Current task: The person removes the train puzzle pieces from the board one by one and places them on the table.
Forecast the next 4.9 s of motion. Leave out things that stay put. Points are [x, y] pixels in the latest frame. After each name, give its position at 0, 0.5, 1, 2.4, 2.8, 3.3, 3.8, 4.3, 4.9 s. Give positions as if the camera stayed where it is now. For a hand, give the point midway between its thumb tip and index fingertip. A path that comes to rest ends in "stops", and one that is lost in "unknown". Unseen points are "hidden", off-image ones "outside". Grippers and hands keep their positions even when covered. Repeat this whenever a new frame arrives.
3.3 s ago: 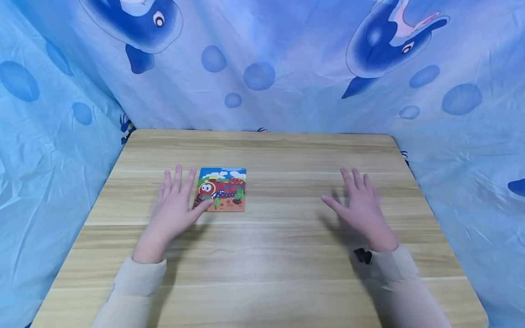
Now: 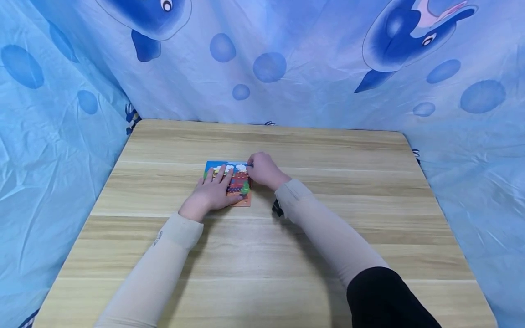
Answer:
puzzle corner piece with cloud and red patch: [243, 169] [242, 170] [244, 167] [303, 170] [315, 172] stops
right hand: [242, 166] [238, 168] [242, 165] [302, 167] [314, 169] [311, 171] [309, 172] [309, 173] [309, 166]

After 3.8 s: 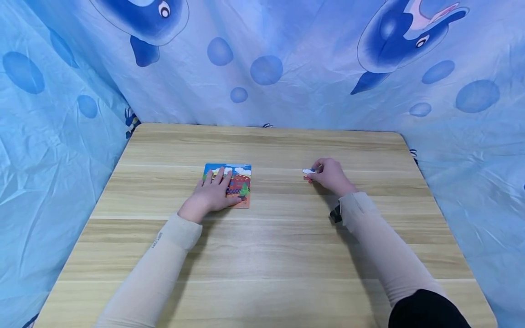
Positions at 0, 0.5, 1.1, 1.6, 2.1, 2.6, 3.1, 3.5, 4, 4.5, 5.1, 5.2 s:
right hand: [307, 173] [307, 174] [307, 167] [286, 166] [267, 171] [248, 171] [232, 172] [229, 174] stops

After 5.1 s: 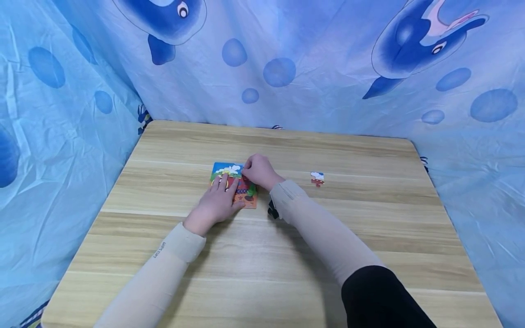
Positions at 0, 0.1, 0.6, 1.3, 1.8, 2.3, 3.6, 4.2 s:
puzzle edge piece with cloud and blue sky: [235, 170] [235, 170] [238, 168] [262, 168] [283, 168] [294, 172] stops
right hand: [237, 172] [237, 171] [240, 164] [264, 164] [285, 164] [295, 169] [293, 175] [290, 168]

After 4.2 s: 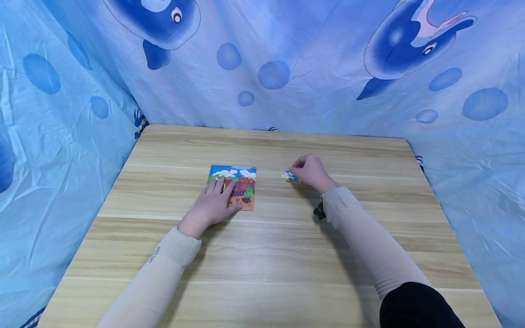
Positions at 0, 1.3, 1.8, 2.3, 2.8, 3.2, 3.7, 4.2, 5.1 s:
right hand: [286, 170] [259, 173] [250, 175] [240, 175] [224, 178] [218, 178] [219, 178] [217, 178] [221, 166]

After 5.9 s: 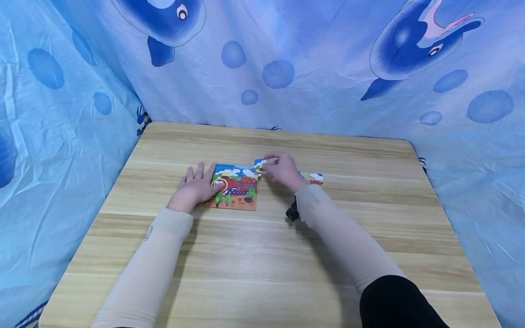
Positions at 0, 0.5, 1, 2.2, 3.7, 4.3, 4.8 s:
puzzle corner piece with sky and greenery: [261, 167] [273, 169] [272, 174] [272, 175] hidden hidden hidden
left hand: [213, 172] [212, 172] [212, 172] [213, 172] [233, 183] [235, 188] [235, 187]
right hand: [257, 162] [270, 165] [269, 171] [267, 174] [249, 183] [245, 186] [244, 186]

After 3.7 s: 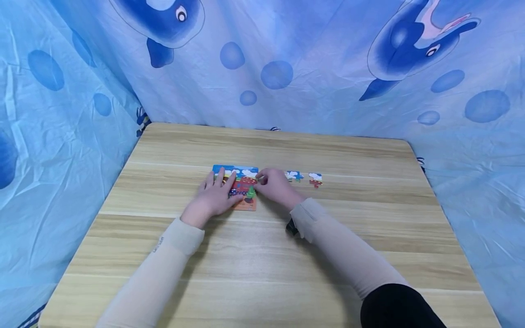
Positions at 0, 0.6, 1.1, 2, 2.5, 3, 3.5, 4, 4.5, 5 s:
red and green puzzle piece: [248, 189] [248, 189] [248, 189] [247, 187] [248, 186] [260, 185] [277, 187] [292, 190] [307, 192] [317, 195]
right hand: [248, 183] [244, 187] [243, 186] [245, 184] [249, 180] [260, 180] [277, 181] [293, 184] [308, 187] [318, 190]

